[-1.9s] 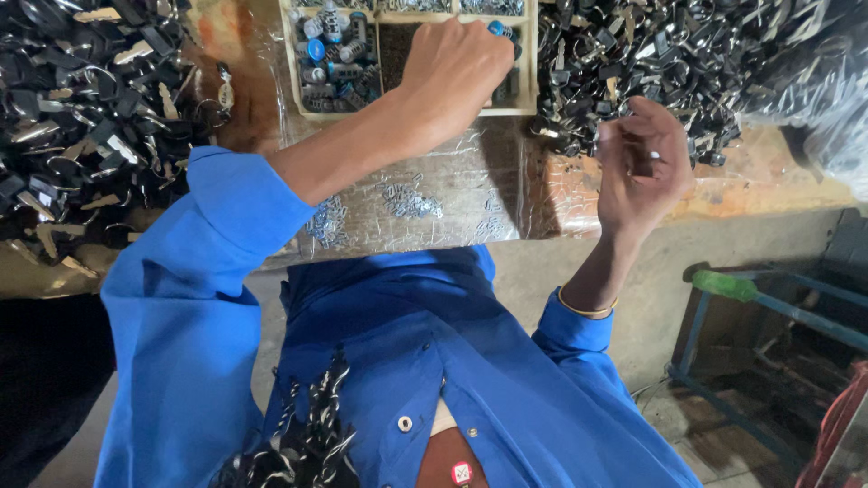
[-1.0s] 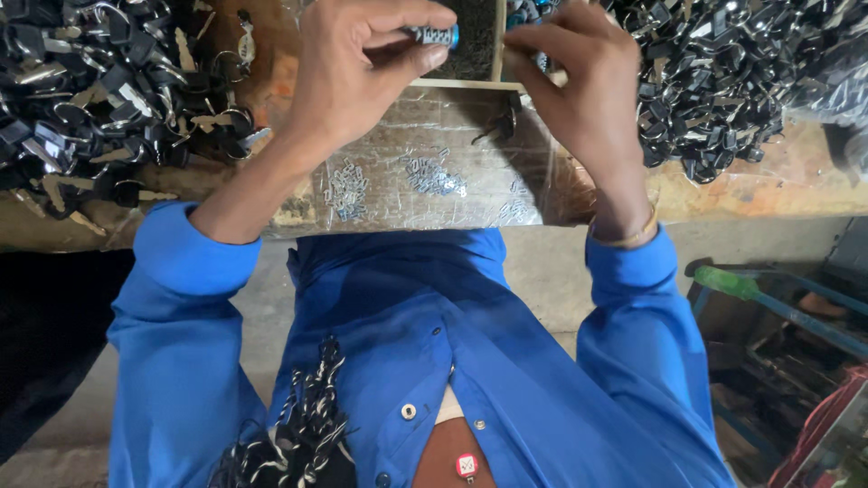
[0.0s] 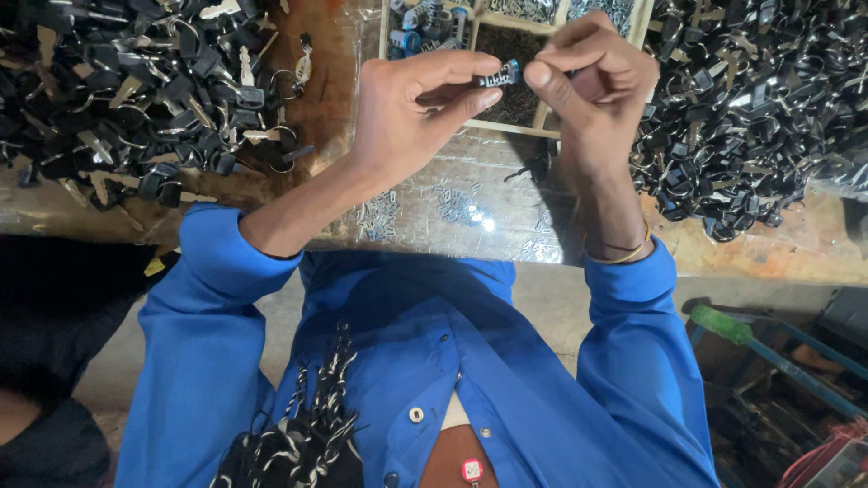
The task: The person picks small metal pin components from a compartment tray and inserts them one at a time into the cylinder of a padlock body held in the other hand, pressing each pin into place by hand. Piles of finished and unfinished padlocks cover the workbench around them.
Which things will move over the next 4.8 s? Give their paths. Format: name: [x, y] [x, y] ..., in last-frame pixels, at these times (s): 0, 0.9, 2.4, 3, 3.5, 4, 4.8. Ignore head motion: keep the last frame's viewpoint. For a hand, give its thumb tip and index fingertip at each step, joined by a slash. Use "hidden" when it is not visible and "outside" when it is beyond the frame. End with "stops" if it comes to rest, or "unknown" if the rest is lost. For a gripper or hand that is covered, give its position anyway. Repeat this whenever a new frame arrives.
left hand: [490, 94]/[492, 63] [494, 99]/[491, 74] [493, 99]/[488, 77] [495, 108]/[491, 80] [496, 103]/[492, 74] [494, 99]/[489, 77] [490, 94]/[484, 82]
right hand: [530, 71]/[546, 65] [512, 82]/[506, 71] [504, 78]/[505, 76] [494, 96]/[510, 78] [517, 84]/[524, 76] [504, 74]/[508, 65] [532, 76]/[539, 75]

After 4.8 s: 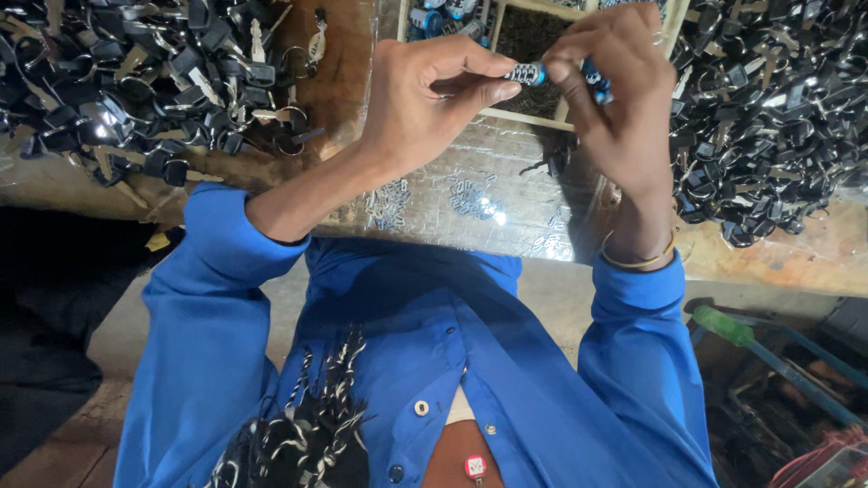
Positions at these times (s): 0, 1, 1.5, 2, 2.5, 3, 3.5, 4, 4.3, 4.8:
lock cylinder with blue cap: [525, 73] [518, 75] [527, 62] [452, 185] [437, 243] [451, 234] [430, 228] [399, 221] [401, 224] [428, 231]
left hand: [510, 83]/[505, 70] [511, 86]/[507, 68] [509, 80]/[504, 63] [435, 197]/[424, 178] [427, 254]/[420, 237] [441, 249]/[434, 233] [418, 241]/[413, 230] [392, 235]/[381, 221] [391, 237]/[384, 226] [423, 247]/[415, 234]
right hand: [556, 66]/[564, 65] [555, 86]/[535, 61] [573, 172]/[580, 163] [515, 253]/[554, 246] [522, 250]/[529, 249] [472, 244]/[496, 235] [449, 242]/[444, 223] [432, 248]/[448, 198] [435, 241]/[433, 226] [448, 242]/[451, 238]

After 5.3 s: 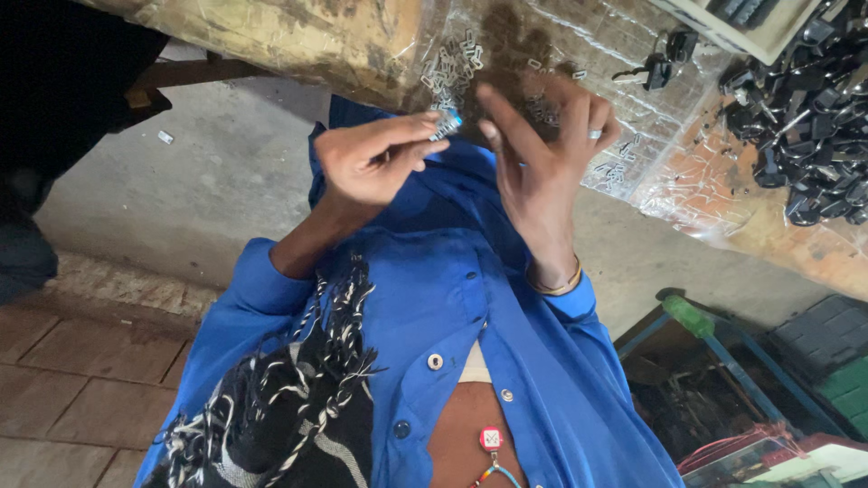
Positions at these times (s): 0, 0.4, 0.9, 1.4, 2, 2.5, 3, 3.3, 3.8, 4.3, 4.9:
lock cylinder with blue cap: [446, 126] [443, 127] [489, 146] [469, 136] [473, 134] [480, 136] [437, 108] [442, 108] [457, 120] [481, 135] [453, 121]
left hand: [431, 142]/[429, 127] [430, 145]/[423, 128] [474, 163]/[474, 143] [453, 150]/[453, 133] [461, 153]/[456, 133] [465, 150]/[464, 130] [423, 129]/[417, 110] [427, 130]/[421, 111] [446, 139]/[439, 123] [467, 151]/[465, 130] [440, 140]/[435, 120]
right hand: [478, 127]/[485, 96] [481, 157]/[487, 133] [504, 161]/[514, 148] [511, 123]/[516, 94] [504, 148]/[521, 139] [491, 151]/[516, 136] [470, 134]/[497, 97] [452, 140]/[488, 62] [498, 158]/[503, 151] [491, 148]/[494, 124] [483, 155]/[507, 106]

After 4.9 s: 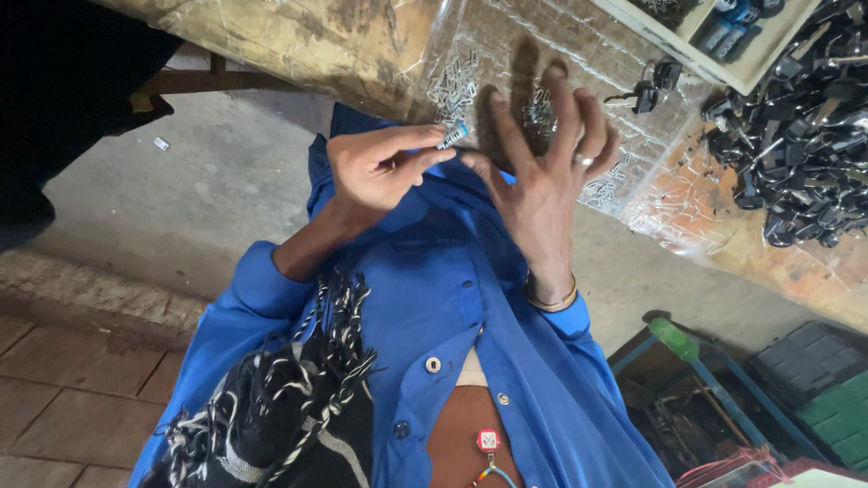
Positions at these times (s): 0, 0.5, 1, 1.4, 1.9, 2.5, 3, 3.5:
lock cylinder with blue cap: [453, 136] [482, 147] [484, 144] [445, 131] [489, 154] [499, 174] [509, 182] [503, 174]
black-headed keys on a ring: [650, 89] [650, 89] [650, 89] [650, 89] [650, 89] [650, 89] [645, 112] [535, 197]
left hand: [440, 154]/[435, 134] [471, 166]/[464, 144] [469, 164]/[467, 145] [435, 153]/[425, 135] [479, 172]/[473, 149] [476, 182]/[484, 174] [499, 188]/[511, 168] [494, 176]/[502, 161]
right hand: [481, 169]/[505, 124] [500, 167]/[505, 167] [498, 166]/[513, 160] [465, 163]/[481, 129] [506, 168]/[514, 164] [480, 191]/[505, 166] [623, 121]/[646, 97] [512, 201]/[539, 198]

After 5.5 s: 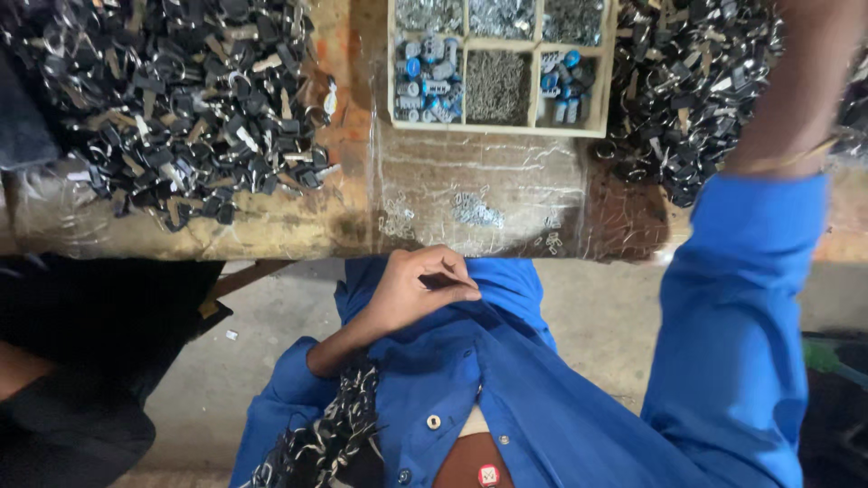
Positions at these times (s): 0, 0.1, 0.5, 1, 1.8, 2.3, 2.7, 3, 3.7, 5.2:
lock cylinder with blue cap: hidden hidden hidden hidden hidden [523, 48] [478, 78] [484, 77] [488, 92] [490, 86]
black-headed keys on a ring: hidden hidden hidden [615, 156] [549, 169] stops
left hand: [471, 292]/[459, 279] [465, 284]/[457, 273] [457, 218]/[452, 205] [531, 98]/[534, 93] [562, 92]/[579, 78] [517, 64]/[490, 54] [476, 92]/[482, 65] [479, 96]/[480, 68] [488, 101]/[481, 83] [489, 101]/[480, 81]

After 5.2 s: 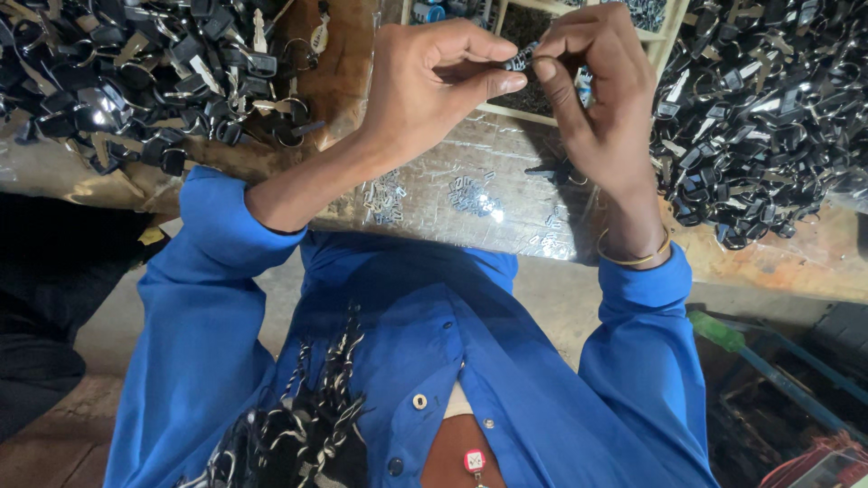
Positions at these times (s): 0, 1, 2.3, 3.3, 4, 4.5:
left hand: [515, 78]/[510, 51] [521, 78]/[514, 54] [515, 79]/[519, 48] [513, 79]/[505, 65] stops
right hand: [536, 58]/[551, 56] [537, 63]/[552, 55] [538, 64]/[543, 60] [530, 74]/[530, 58] [568, 62]/[575, 40] [563, 47]/[576, 44]

